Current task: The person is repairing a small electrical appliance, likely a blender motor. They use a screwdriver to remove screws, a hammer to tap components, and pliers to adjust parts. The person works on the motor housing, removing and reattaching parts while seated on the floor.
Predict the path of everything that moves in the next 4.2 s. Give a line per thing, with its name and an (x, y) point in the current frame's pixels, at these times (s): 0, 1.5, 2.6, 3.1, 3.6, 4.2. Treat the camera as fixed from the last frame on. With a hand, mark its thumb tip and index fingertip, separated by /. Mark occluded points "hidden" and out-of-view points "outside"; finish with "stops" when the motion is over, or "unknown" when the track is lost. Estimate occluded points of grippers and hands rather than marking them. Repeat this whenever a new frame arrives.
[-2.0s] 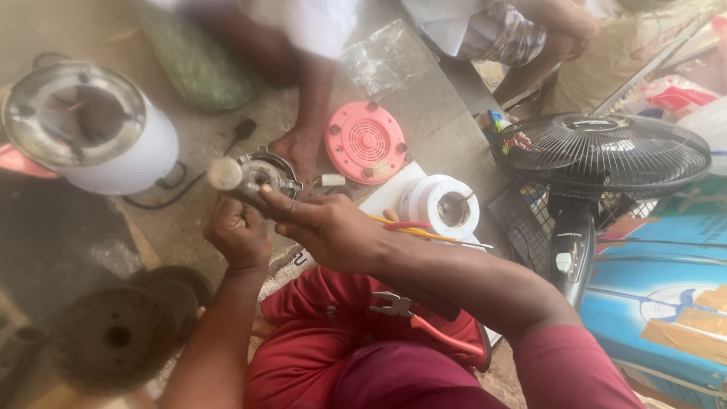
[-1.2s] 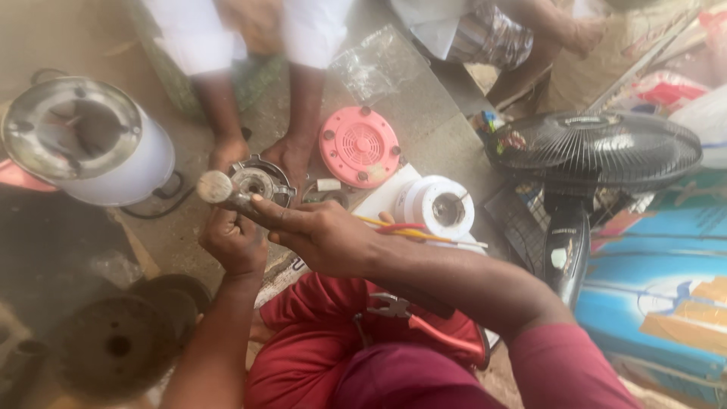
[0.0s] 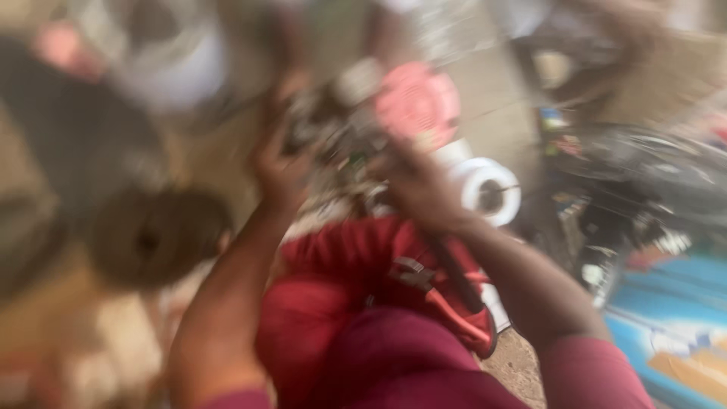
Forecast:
hammer with dark metal handle: (389, 153) (371, 158) (359, 149) (360, 143) (412, 207) (386, 251)
round metal motor housing: (318, 123) (318, 129) (313, 131) (317, 130) (316, 137) (295, 132)
left hand: (317, 139)/(293, 106) (308, 130)/(306, 125) (305, 132)/(304, 130) (307, 132)/(307, 130) (294, 141)/(296, 121) (287, 133)/(274, 131)
right hand: (378, 165)/(367, 145) (367, 162)/(351, 119) (357, 159)/(346, 107) (346, 163)/(335, 111) (396, 214)/(393, 200) (374, 259)/(369, 244)

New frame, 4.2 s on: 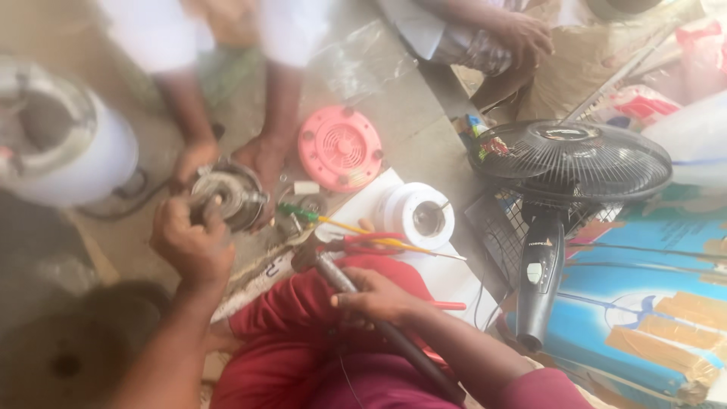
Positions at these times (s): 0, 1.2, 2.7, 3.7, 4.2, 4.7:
hammer with dark metal handle: (346, 290) (357, 299) (360, 296) (358, 284) stops
left hand: (217, 201)/(202, 202) (186, 208)/(174, 200) (197, 208)/(190, 196) (199, 200)/(194, 191) (207, 195)/(200, 186) (209, 196)/(205, 188)

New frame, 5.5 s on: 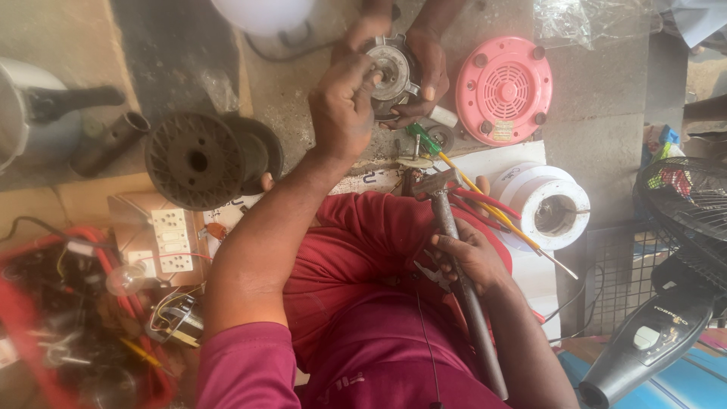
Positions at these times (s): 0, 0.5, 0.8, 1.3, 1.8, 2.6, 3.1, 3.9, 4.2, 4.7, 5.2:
hammer with dark metal handle: (450, 234) (471, 201) (468, 190) (466, 176) (420, 121) (431, 124) (422, 128) (418, 127) (434, 114) (418, 135) (442, 114)
round metal motor housing: (387, 75) (386, 73) (386, 73) (386, 76) (385, 82) (388, 77) (386, 83) (383, 81) (383, 79) (382, 94) (381, 82)
right hand: (435, 240)/(434, 228) (460, 202)/(451, 191) (455, 189)/(446, 189) (451, 179)/(461, 133) (406, 134)/(415, 69) (414, 130)/(424, 66) (411, 135)/(420, 72) (405, 134)/(416, 67) (437, 115)/(437, 79) (410, 137)/(416, 72) (416, 121)/(443, 37)

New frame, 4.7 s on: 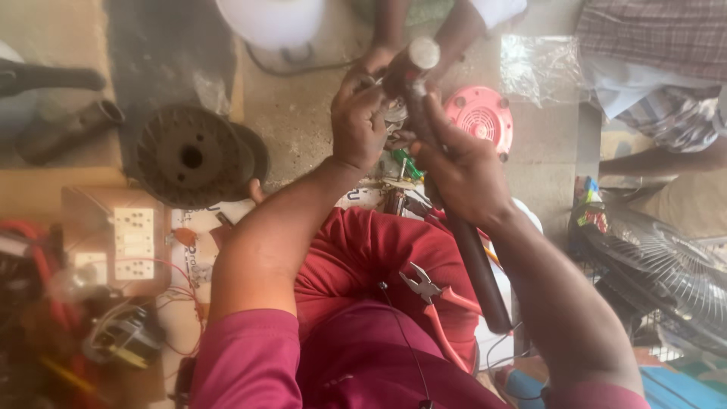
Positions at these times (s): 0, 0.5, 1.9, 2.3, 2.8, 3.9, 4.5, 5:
hammer with dark metal handle: (432, 142) (467, 121) (490, 158) (475, 140) (458, 133) (438, 135) (433, 139) (418, 151)
left hand: (381, 93)/(389, 79) (383, 93)/(387, 79) (367, 90)/(379, 74) (392, 92)/(394, 75) (398, 88)/(391, 88) (386, 91)/(384, 92) (386, 91)/(385, 88) (378, 91)/(383, 82)
right hand: (425, 143)/(436, 86) (444, 126)/(477, 58) (472, 164)/(494, 119) (458, 163)/(474, 111) (442, 150)/(457, 88) (420, 157)/(434, 102) (420, 153)/(439, 95) (415, 160)/(428, 104)

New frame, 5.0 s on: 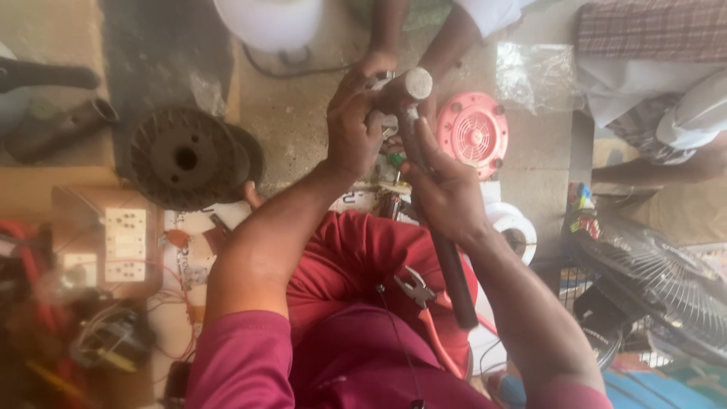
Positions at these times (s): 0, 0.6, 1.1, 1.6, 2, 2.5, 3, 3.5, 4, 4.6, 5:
hammer with dark metal handle: (418, 157) (419, 157) (421, 155) (442, 226) (380, 217) (387, 209) (418, 225) stops
red-handled pliers: (435, 310) (435, 310) (435, 310) (435, 310) (435, 310) (435, 310) (452, 306) (444, 307) (448, 309) (499, 284) (483, 263)
round metal motor housing: (384, 105) (386, 105) (387, 101) (391, 101) (396, 101) (398, 99) (405, 103) (396, 96) (396, 97) (384, 90) (393, 84)
left hand: (378, 98)/(384, 89) (379, 97)/(383, 91) (379, 99)/(384, 93) (383, 106)/(385, 97) (379, 102)/(383, 94) (389, 98)/(393, 90) (396, 104)/(400, 95) (387, 119)/(393, 94) (388, 120)/(391, 98) (377, 112)/(377, 88) (382, 106)/(383, 80)
right hand: (414, 165)/(428, 112) (410, 169)/(424, 118) (411, 164)/(427, 114) (421, 237)/(431, 191) (355, 203)/(359, 176) (363, 214)/(373, 189) (466, 302)/(467, 299) (447, 322)/(446, 326) (448, 330)/(442, 329) (471, 334)/(455, 320) (445, 306)/(441, 298)

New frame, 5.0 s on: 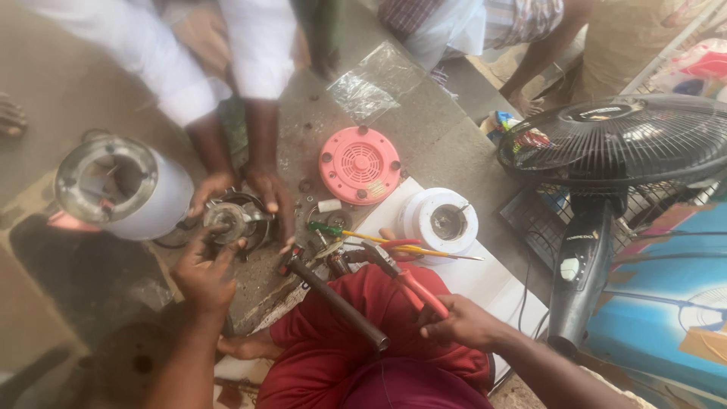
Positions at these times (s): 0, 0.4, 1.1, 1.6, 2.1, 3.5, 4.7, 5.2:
red-handled pliers: (409, 284) (367, 292) (306, 340) (310, 344) (310, 346) (313, 338) (325, 333) (423, 351)
round metal motor housing: (233, 222) (186, 272) (227, 310) (243, 302) (256, 299) (249, 286) (232, 287) (253, 321)
left hand: (237, 240)/(224, 225) (136, 304)/(102, 276) (178, 320)/(148, 273) (201, 306)/(165, 270) (203, 298)/(176, 275) (197, 294)/(201, 284) (198, 324)/(202, 319) (215, 327)/(238, 303)
right hand: (426, 335)/(420, 330) (416, 321)/(399, 309) (355, 331)/(346, 325) (350, 335)/(333, 322) (329, 360)/(324, 356) (353, 348)/(346, 346) (389, 306)/(373, 306) (469, 358)/(461, 352)

